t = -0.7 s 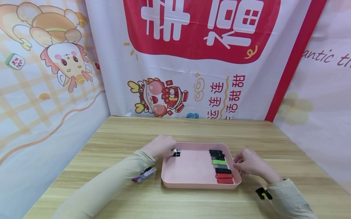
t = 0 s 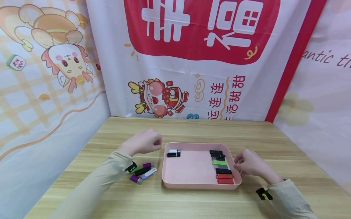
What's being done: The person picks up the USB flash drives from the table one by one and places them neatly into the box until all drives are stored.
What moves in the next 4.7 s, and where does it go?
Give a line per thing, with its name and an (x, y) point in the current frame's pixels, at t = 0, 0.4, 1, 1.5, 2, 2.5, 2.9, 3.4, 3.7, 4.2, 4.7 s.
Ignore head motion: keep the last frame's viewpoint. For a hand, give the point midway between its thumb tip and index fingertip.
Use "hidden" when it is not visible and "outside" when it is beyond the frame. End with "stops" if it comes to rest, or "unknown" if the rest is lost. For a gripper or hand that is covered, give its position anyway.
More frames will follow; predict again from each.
purple USB drive: (148, 165) (148, 165) (148, 165) (148, 165) (148, 165) (149, 164) (149, 164) (151, 162) (152, 163) (153, 167) (155, 168)
left hand: (157, 148) (152, 154) (144, 160) (142, 160) (142, 162) (142, 163) (142, 164) (144, 164) (142, 162) (146, 162) (150, 166)

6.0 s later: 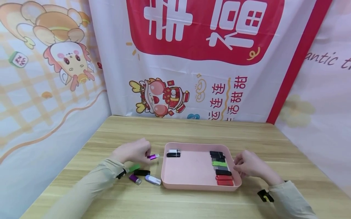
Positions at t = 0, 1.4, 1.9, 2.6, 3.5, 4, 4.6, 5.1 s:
purple USB drive: (153, 157) (175, 159) stops
left hand: (146, 160) (167, 158) (168, 158) (148, 155) (134, 161) (128, 168) stops

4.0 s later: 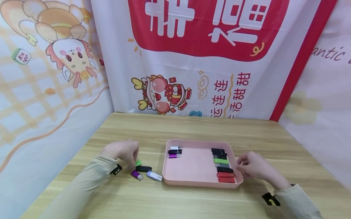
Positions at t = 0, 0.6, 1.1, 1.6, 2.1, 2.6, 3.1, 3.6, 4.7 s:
green USB drive: (137, 163) (137, 163) (138, 163) (140, 160) (143, 157) (144, 154) (147, 150) (154, 145) (177, 152)
left hand: (129, 165) (128, 164) (129, 164) (132, 162) (133, 158) (136, 157) (139, 155) (147, 150) (169, 155)

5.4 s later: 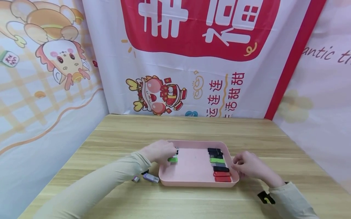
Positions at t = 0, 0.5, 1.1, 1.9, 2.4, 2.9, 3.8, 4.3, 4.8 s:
left hand: (165, 160) (166, 161) (165, 161) (169, 157) (150, 152) (146, 164) (135, 165) (135, 166) (135, 169)

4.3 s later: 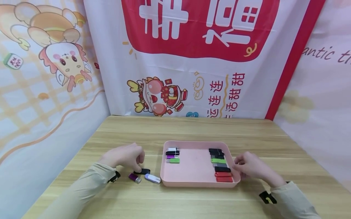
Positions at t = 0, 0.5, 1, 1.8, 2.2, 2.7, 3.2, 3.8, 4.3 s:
plain black USB drive: (143, 171) (143, 172) (143, 170) (145, 169) (151, 157) (172, 157) (173, 164) stops
left hand: (137, 167) (136, 170) (135, 170) (136, 169) (142, 159) (163, 158) (164, 163) stops

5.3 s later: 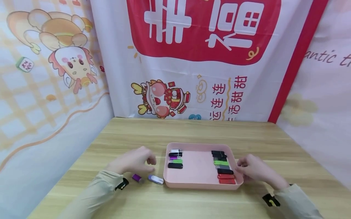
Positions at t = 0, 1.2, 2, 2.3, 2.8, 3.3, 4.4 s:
white and lavender USB drive: (156, 179) (157, 179) (156, 175) (155, 172) (153, 167) (153, 158) (177, 164)
left hand: (152, 168) (150, 178) (147, 177) (145, 175) (143, 171) (142, 163) (167, 166)

